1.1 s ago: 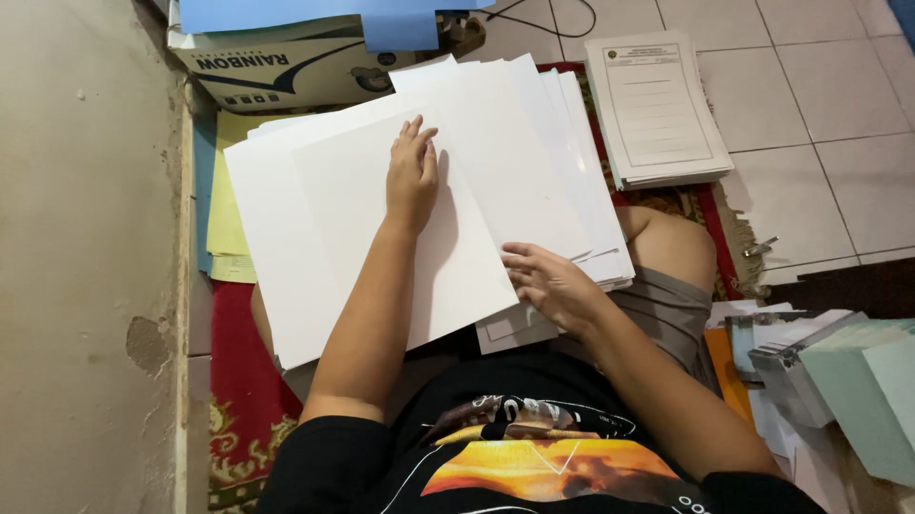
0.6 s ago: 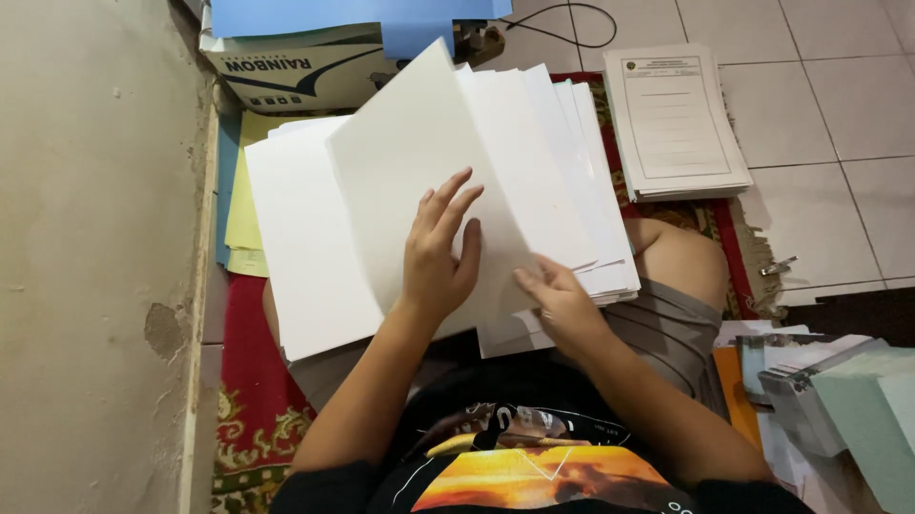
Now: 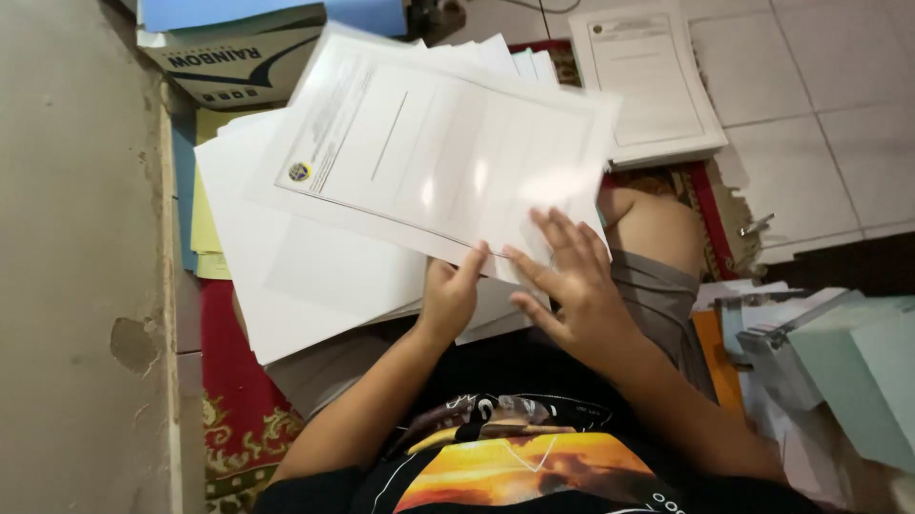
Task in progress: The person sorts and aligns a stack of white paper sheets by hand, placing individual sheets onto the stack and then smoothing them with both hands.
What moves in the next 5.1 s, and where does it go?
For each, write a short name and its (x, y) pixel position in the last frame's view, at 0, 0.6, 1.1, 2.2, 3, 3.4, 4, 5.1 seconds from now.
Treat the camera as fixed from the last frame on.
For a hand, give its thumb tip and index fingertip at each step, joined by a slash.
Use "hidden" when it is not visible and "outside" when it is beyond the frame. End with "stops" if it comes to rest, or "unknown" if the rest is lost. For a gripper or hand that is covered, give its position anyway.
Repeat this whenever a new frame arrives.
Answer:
white folder with printed cover: (440, 157) (557, 104) (683, 83) (638, 82) stops
white folder sheet: (336, 264) (336, 264) (336, 264) (336, 264) (336, 264) (360, 213) (343, 205) (344, 204)
left hand: (506, 255)/(501, 225) (525, 211)/(510, 187) (488, 181)/(482, 177) (480, 179)/(477, 179) (485, 184)/(482, 180) (490, 188)/(486, 183) (448, 148)/(469, 159) (440, 150)/(455, 153)
right hand: (513, 296)/(503, 251) (619, 205)/(637, 181) (666, 135)/(698, 129) (574, 187)/(570, 180) (547, 220)/(561, 211) (548, 226)/(553, 199) (485, 262)/(484, 184) (441, 243)/(439, 189)

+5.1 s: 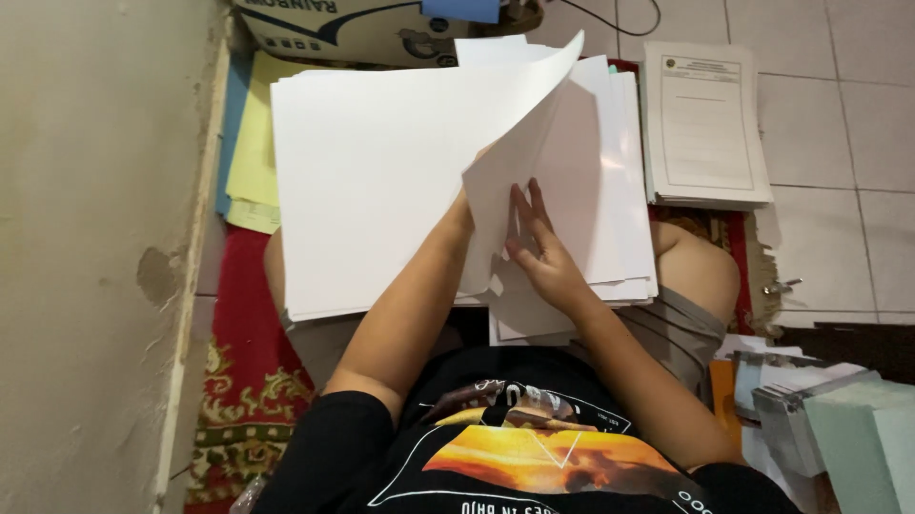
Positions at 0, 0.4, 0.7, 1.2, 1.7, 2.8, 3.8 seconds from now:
white folder sheet: (443, 186) (449, 176) (445, 178) (519, 179) (438, 199) (431, 206) (435, 211)
left hand: (524, 150)/(534, 155) (497, 237)/(500, 197) (480, 255)/(474, 226) (460, 198)/(497, 201) (390, 172)/(359, 138) (497, 140)/(493, 106) (486, 136)/(484, 103)
right hand: (506, 242)/(515, 188) (578, 216)/(540, 184) (619, 222)/(603, 205) (589, 196)/(567, 174) (521, 259)/(518, 218) (503, 174)/(503, 132) (490, 139)/(495, 98)

